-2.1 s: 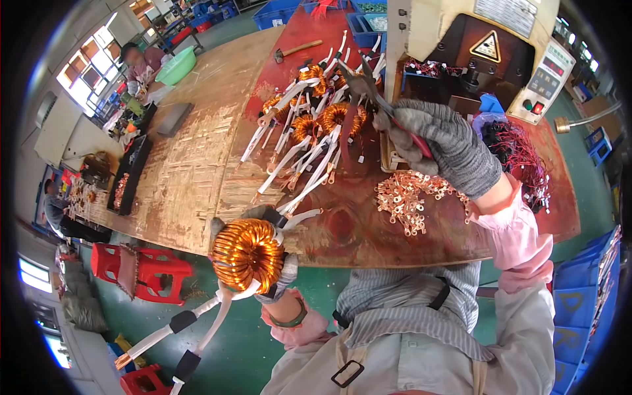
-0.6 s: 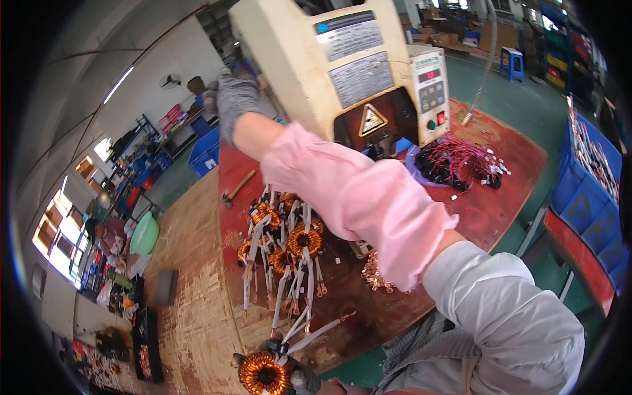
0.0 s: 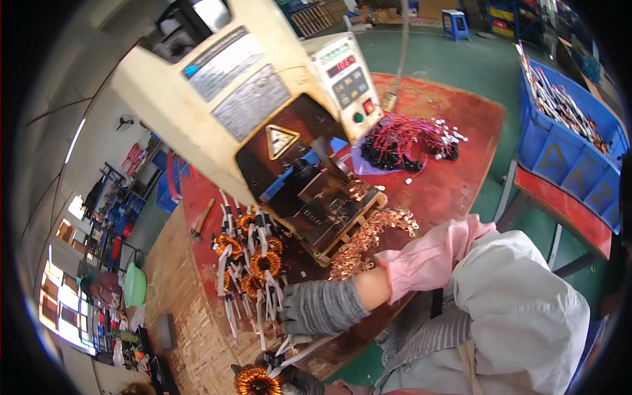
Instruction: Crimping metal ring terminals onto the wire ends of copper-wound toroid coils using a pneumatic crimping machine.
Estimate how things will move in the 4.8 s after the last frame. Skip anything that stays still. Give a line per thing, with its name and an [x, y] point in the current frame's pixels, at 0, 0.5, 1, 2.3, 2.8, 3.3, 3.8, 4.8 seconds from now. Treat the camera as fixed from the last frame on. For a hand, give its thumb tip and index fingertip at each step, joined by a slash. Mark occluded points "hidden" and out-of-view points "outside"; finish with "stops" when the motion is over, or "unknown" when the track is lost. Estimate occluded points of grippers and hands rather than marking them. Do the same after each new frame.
copper toroid coil with white leads: [257, 383] [266, 342] [248, 299] [264, 288] [262, 290] [266, 280] [264, 276] [265, 274]
copper ring terminal: hidden hidden hidden [360, 230] [337, 235] [334, 227] [329, 220] [326, 217]
left hand: [277, 357]/[247, 347] [286, 350]/[263, 324] [262, 318]/[245, 287] [273, 303]/[268, 279] [272, 305]/[268, 283] [280, 290]/[276, 272] [279, 280]/[275, 268] [278, 276]/[273, 266]
right hand: [295, 334]/[293, 323] [353, 288]/[351, 281] [364, 202]/[365, 213] [368, 226]/[364, 227] [347, 230]/[342, 230] [340, 221]/[335, 222] [332, 213]/[327, 213] [327, 212]/[324, 208]

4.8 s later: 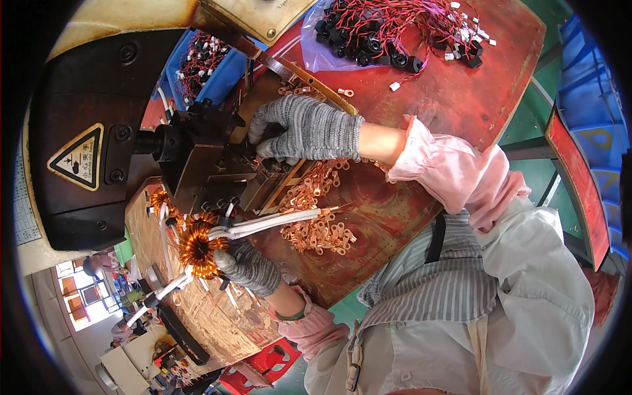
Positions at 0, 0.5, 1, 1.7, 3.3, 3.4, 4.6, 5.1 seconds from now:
copper toroid coil with white leads: [202, 248] [203, 248] [204, 266] [196, 287] [204, 260] [202, 257] [198, 243] [198, 241]
copper ring terminal: [260, 158] [261, 158] [293, 196] [296, 299] [306, 237] [304, 231] [267, 204] [268, 204]
copper ring terminal: hidden hidden hidden hidden [272, 189] [270, 186] [258, 159] [260, 157]
left hand: [215, 253]/[212, 227] [218, 253]/[214, 226] [225, 293]/[207, 242] [218, 320]/[198, 261] [217, 289]/[205, 242] [216, 287]/[205, 241] [204, 262]/[195, 229] [206, 265]/[199, 226]
right hand: [261, 151]/[258, 142] [265, 131]/[265, 123] [302, 232]/[294, 221] [332, 212]/[328, 195] [279, 183]/[269, 180] [278, 178]/[269, 176] [262, 149]/[258, 139] [268, 133]/[268, 123]

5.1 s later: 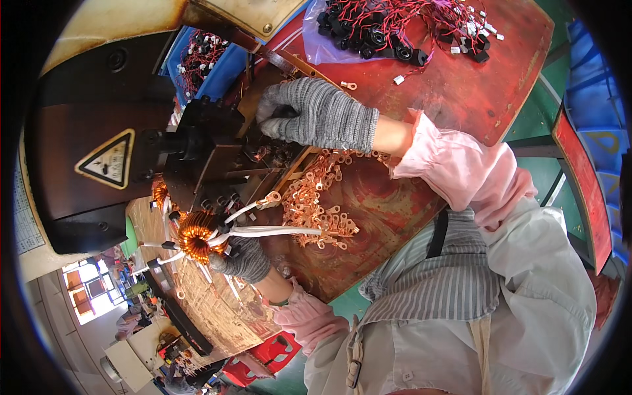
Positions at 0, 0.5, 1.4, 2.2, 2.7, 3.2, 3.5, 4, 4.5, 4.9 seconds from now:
copper toroid coil with white leads: [200, 237] [207, 262] [246, 363] [252, 299] [249, 293] [227, 261] [214, 255] [208, 255] stops
copper ring terminal: [270, 199] [317, 232] hidden hidden hidden hidden hidden hidden hidden hidden
copper ring terminal: [261, 153] [288, 183] hidden hidden hidden hidden hidden hidden hidden hidden
left hand: [209, 261]/[202, 222] [222, 288]/[206, 240] [251, 335]/[215, 350] [300, 332]/[271, 291] [275, 309]/[259, 259] [245, 284]/[234, 231] [228, 282]/[218, 230] [222, 283]/[214, 230] [222, 285]/[208, 233] [221, 281]/[209, 228]
right hand: [267, 131]/[267, 120] [293, 156]/[292, 151] [313, 355]/[274, 358] [331, 300]/[312, 284] [341, 277]/[319, 251] [301, 219]/[278, 165] [179, 165]/[188, 98] [180, 152]/[183, 90] [168, 161]/[170, 108] [156, 154]/[151, 106]

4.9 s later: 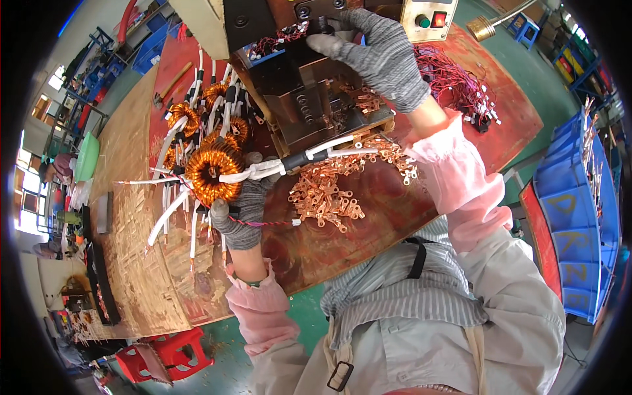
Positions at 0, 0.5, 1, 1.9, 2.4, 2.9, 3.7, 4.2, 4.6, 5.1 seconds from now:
copper toroid coil with white leads: [214, 175] [208, 175] [211, 173] [200, 174] [195, 173] [193, 172] [194, 173] [193, 173] [194, 172] [198, 169]
left hand: [216, 205]/[230, 152] [211, 207]/[223, 150] [198, 208]/[218, 153] [183, 211]/[204, 157] [180, 212]/[201, 159] [175, 213]/[199, 159] [176, 212]/[201, 161] [176, 210]/[201, 163] [177, 210]/[203, 162] [181, 209]/[204, 158]
right hand: [318, 34]/[319, 14] [310, 35]/[319, 16] [355, 160]/[352, 144] [381, 137]/[378, 153] [352, 168]/[350, 161] [348, 181]/[346, 172] [360, 148]/[347, 146] [354, 141]/[346, 133] [354, 148]/[341, 137] [354, 155]/[341, 148]

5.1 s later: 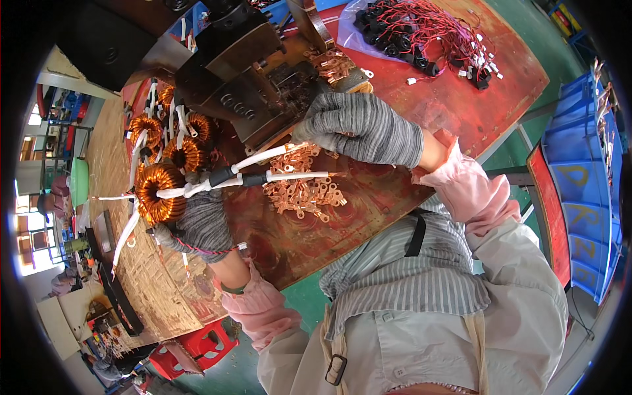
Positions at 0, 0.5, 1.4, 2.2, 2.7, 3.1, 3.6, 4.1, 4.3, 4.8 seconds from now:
copper toroid coil with white leads: [160, 193] [162, 191] [162, 194] [139, 215] [142, 191] [151, 173] [153, 171] [150, 176] stops
copper ring terminal: [295, 144] [298, 134] [301, 150] [299, 131] [286, 105] [279, 101] [278, 95] [263, 108] stops
left hand: [155, 237]/[162, 179] [154, 236]/[163, 176] [153, 237]/[167, 176] [161, 250]/[153, 190] [163, 224]/[159, 175] [159, 200]/[168, 164] [157, 201]/[165, 165] stops
right hand: [319, 141]/[301, 137] [321, 129]/[306, 118] [333, 141]/[316, 138] [320, 120]/[309, 123] [302, 94]/[292, 95] [291, 88]/[283, 90] [285, 87]/[278, 86] [288, 78]/[287, 74] [305, 57]/[303, 55] [321, 45]/[318, 43]

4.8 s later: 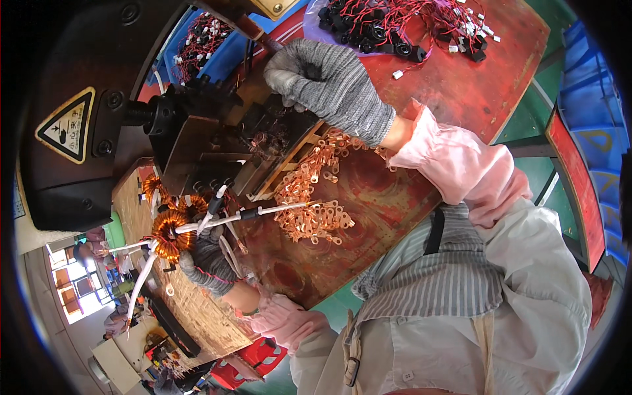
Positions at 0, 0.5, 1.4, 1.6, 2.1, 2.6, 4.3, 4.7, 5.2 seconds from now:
copper toroid coil with white leads: [173, 234] [170, 257] [170, 241] [170, 239] [179, 227] [180, 229] [175, 270] [176, 265] [187, 261]
copper ring terminal: [258, 139] [287, 171] [312, 206] [310, 223] [305, 233] [307, 228] [291, 256] [296, 260] [341, 271]
left hand: [183, 258]/[181, 222] [187, 289]/[181, 233] [182, 271]/[175, 224] [184, 270]/[175, 222] [184, 258]/[178, 212] [188, 258]/[183, 209] [188, 290]/[171, 257] [187, 285]/[172, 255] [197, 285]/[184, 244]
right hand: [274, 82]/[273, 76] [286, 164]/[287, 166] [318, 219]/[318, 239] [327, 230]/[317, 243] [325, 254]/[308, 261] [327, 254]/[314, 256] [351, 178]/[347, 167] [317, 186]/[304, 152] [338, 186]/[345, 193]

